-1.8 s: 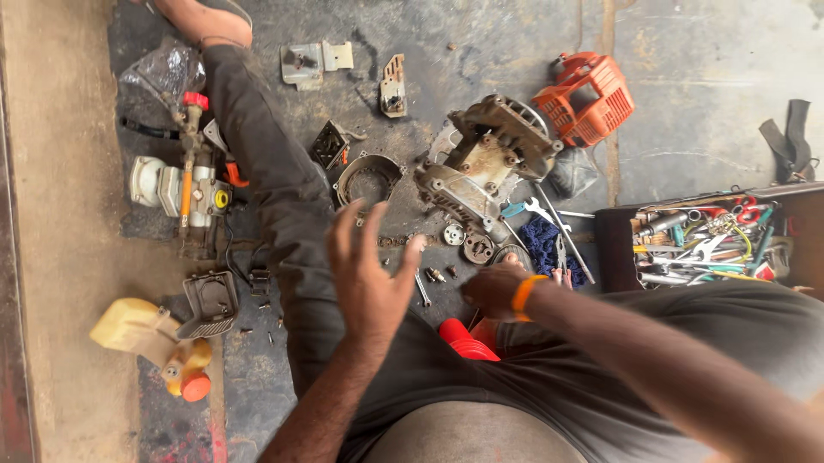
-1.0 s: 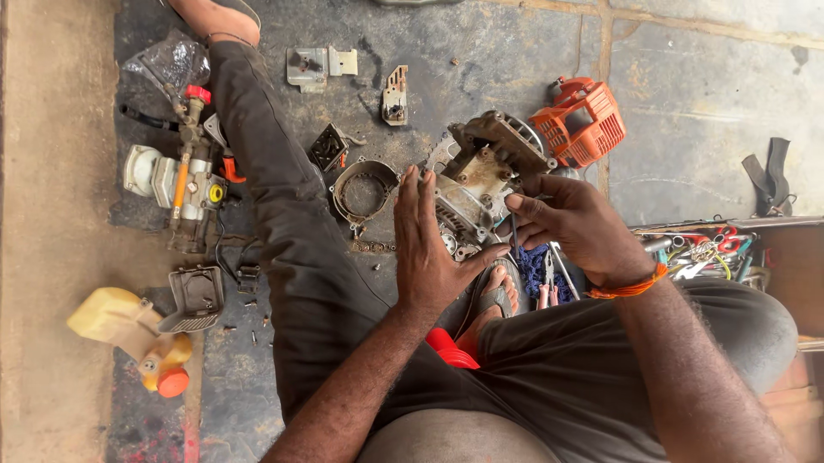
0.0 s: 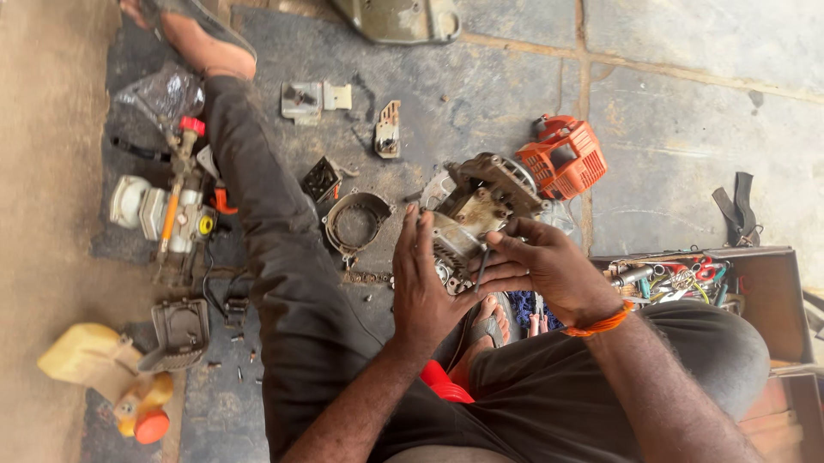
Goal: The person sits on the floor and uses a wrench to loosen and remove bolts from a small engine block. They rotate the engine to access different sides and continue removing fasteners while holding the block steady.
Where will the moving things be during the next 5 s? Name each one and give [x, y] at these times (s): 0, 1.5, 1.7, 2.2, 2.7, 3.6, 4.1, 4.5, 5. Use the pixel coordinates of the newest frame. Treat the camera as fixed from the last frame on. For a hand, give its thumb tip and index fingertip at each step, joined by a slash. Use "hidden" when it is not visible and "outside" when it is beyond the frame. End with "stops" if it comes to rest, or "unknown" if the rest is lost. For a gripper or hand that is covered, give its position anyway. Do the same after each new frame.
small metal wrench: [484, 260] hidden hidden hidden hidden hidden hidden [554, 279] [507, 251]
left hand: [498, 287]/[426, 216] [502, 284]/[417, 217] [503, 283]/[420, 217] [484, 251]/[467, 216] [483, 249]/[475, 235] [480, 243]/[471, 237] [483, 241]/[477, 233] [513, 264]/[446, 216] [506, 287]/[422, 218]
right hand: [496, 233]/[486, 237] [529, 246]/[519, 222] [555, 241]/[551, 223] [728, 457]/[735, 455] outside/[654, 459] [527, 335]/[552, 326] [554, 340]/[572, 310] [573, 289]/[567, 274] [502, 237]/[509, 243]

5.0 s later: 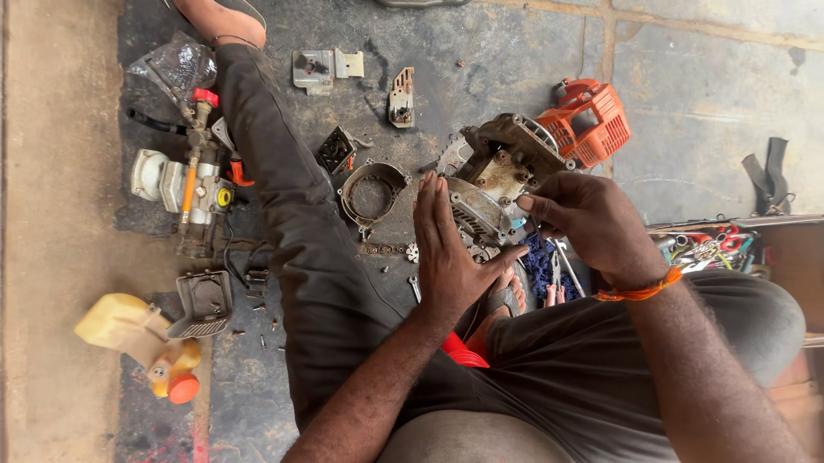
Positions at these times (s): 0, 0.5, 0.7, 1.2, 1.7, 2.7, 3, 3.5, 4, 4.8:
small metal wrench: [529, 216] [525, 229] [514, 222] [498, 219] [486, 213] [526, 210] [528, 205] [532, 198] [524, 203] [510, 200]
right hand: [524, 202]/[531, 209] [523, 200]/[521, 205] [520, 198]/[516, 202] [518, 197]/[509, 197] [519, 193]/[508, 194] [532, 226]/[527, 200] [586, 185]/[563, 169] [540, 209]/[531, 184] [531, 212]/[533, 198] [509, 205]/[525, 198]

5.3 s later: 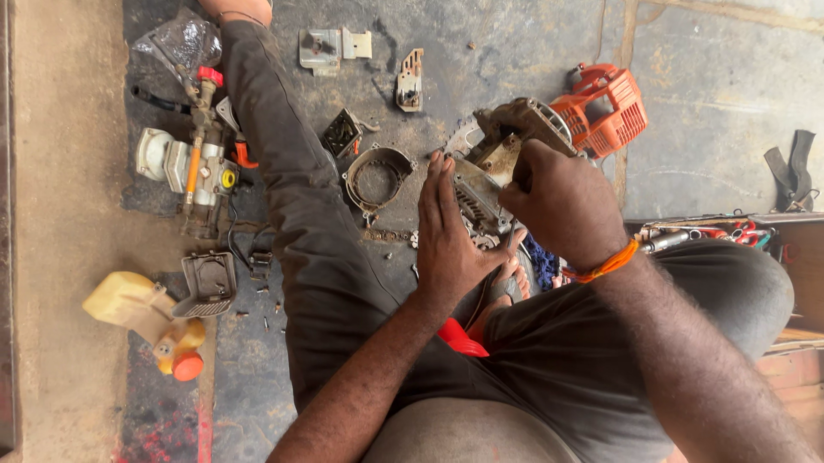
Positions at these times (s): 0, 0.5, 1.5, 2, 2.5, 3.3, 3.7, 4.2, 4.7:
small metal engine block: [500, 163] [509, 163] [517, 163] stops
small metal wrench: [505, 188] [516, 204] [591, 137] [575, 169] [570, 173] stops
left hand: [526, 238]/[449, 164] [525, 242]/[447, 165] [524, 209]/[496, 169] [507, 197]/[503, 183] stops
right hand: [505, 190]/[525, 182] [505, 233]/[536, 204] [591, 150]/[598, 144] [579, 182]/[587, 178] stops

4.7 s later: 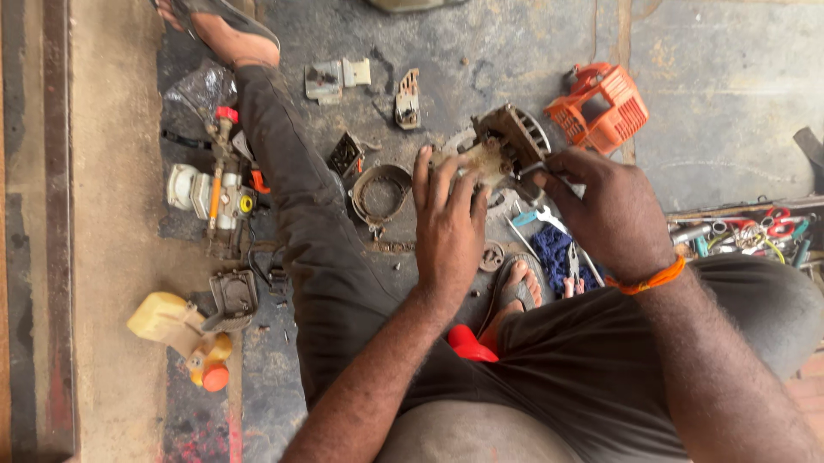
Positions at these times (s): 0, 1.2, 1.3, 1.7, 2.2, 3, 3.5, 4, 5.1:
small metal wrench: [533, 168] [542, 151] [509, 159] [482, 178] [476, 181] hidden hidden hidden [468, 176]
left hand: [485, 196]/[475, 185] [495, 201]/[441, 159] [494, 202]/[442, 158] [492, 200]/[444, 157] [494, 192]/[475, 164] [491, 186]/[480, 177] [491, 189]/[479, 179] [489, 192]/[478, 178] [485, 198]/[471, 179]
right hand: [539, 181]/[549, 171] [520, 176]/[527, 146] [503, 174]/[507, 151] [489, 174]/[494, 161] [481, 185]/[486, 155] [525, 187]/[498, 162] [490, 196]/[496, 171] [483, 182]/[479, 151] [475, 199]/[493, 184]

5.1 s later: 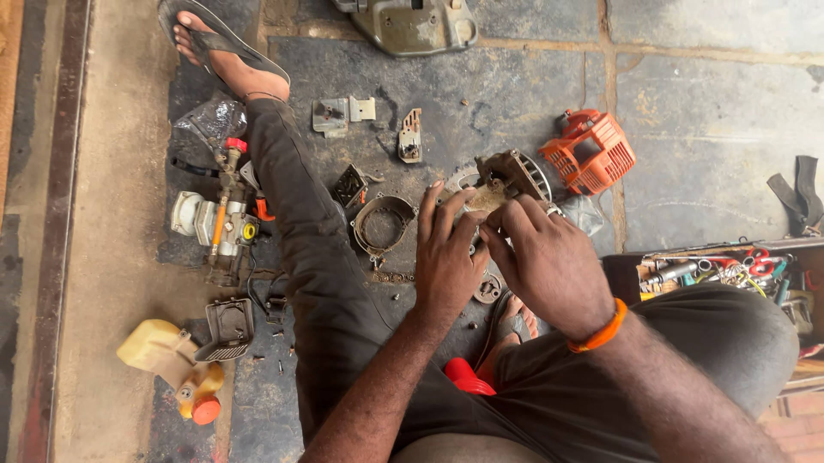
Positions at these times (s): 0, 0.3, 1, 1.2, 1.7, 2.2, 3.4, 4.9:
right hand: [485, 237]/[502, 224] [500, 238]/[518, 207] [511, 236]/[506, 208] [491, 226]/[510, 217] [492, 219]/[504, 184] [501, 227]/[487, 204] [492, 240]/[509, 218] [492, 214]/[510, 199]

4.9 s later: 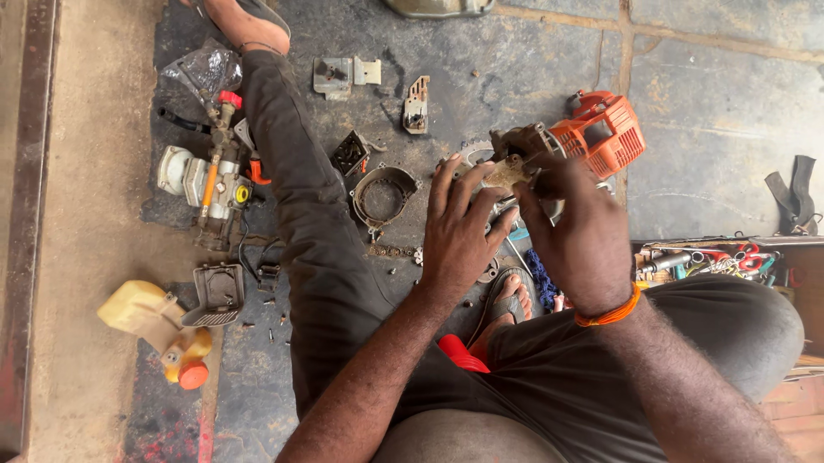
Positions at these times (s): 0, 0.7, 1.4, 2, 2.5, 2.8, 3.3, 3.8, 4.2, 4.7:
right hand: [519, 190]/[539, 175] [529, 206]/[510, 178] [516, 218]/[521, 193] [523, 207]/[533, 189] [551, 212]/[530, 183] [525, 208]/[528, 186] [519, 190]/[539, 172] [518, 195]/[542, 174] [517, 195]/[544, 179] [523, 190]/[543, 182]

